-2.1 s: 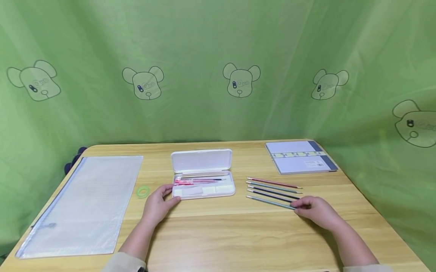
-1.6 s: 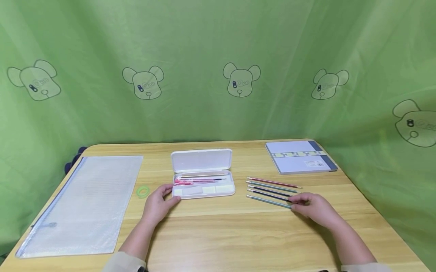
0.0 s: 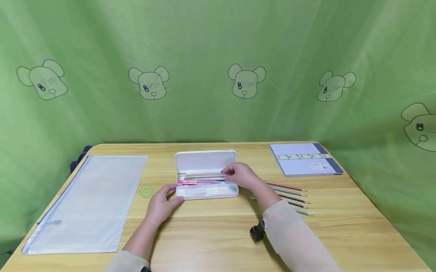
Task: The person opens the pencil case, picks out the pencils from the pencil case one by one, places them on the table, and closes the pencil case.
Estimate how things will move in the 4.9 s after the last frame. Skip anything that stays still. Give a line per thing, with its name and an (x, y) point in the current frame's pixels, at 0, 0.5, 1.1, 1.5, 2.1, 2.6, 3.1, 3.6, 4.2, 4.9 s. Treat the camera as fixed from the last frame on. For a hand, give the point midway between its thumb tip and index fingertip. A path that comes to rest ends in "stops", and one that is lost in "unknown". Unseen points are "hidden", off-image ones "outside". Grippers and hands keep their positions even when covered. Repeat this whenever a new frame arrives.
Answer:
dark blue striped pencil: (205, 180) (205, 180) (205, 179) (206, 177) (215, 174) (245, 180) (268, 195) (277, 207) (278, 210) (278, 211)
right hand: (234, 175) (233, 179) (231, 179) (232, 177) (244, 177) (270, 184) (295, 202) (306, 213) stops

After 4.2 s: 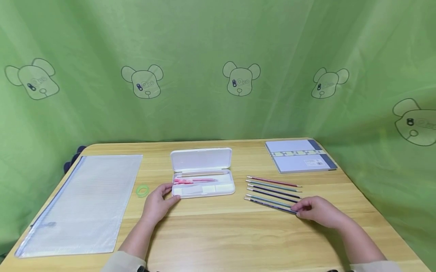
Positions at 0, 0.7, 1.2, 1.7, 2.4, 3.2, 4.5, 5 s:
yellow pencil: (202, 174) (202, 174) (202, 174) (202, 174) (202, 174) (202, 177) (211, 172) (237, 177)
right hand: (303, 212) (302, 211) (281, 196) (253, 176) (228, 173) (227, 176) (242, 173) (268, 181)

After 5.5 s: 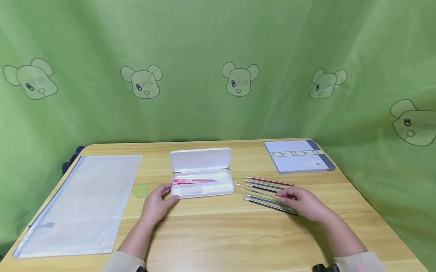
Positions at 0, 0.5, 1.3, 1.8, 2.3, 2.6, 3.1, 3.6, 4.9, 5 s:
yellow pencil: (262, 192) (272, 208) (273, 214) (274, 214) (280, 216) stops
right hand: (288, 197) (299, 212) (301, 219) (300, 216) (281, 192) (264, 176) (244, 152) (237, 148) (240, 179) (240, 178)

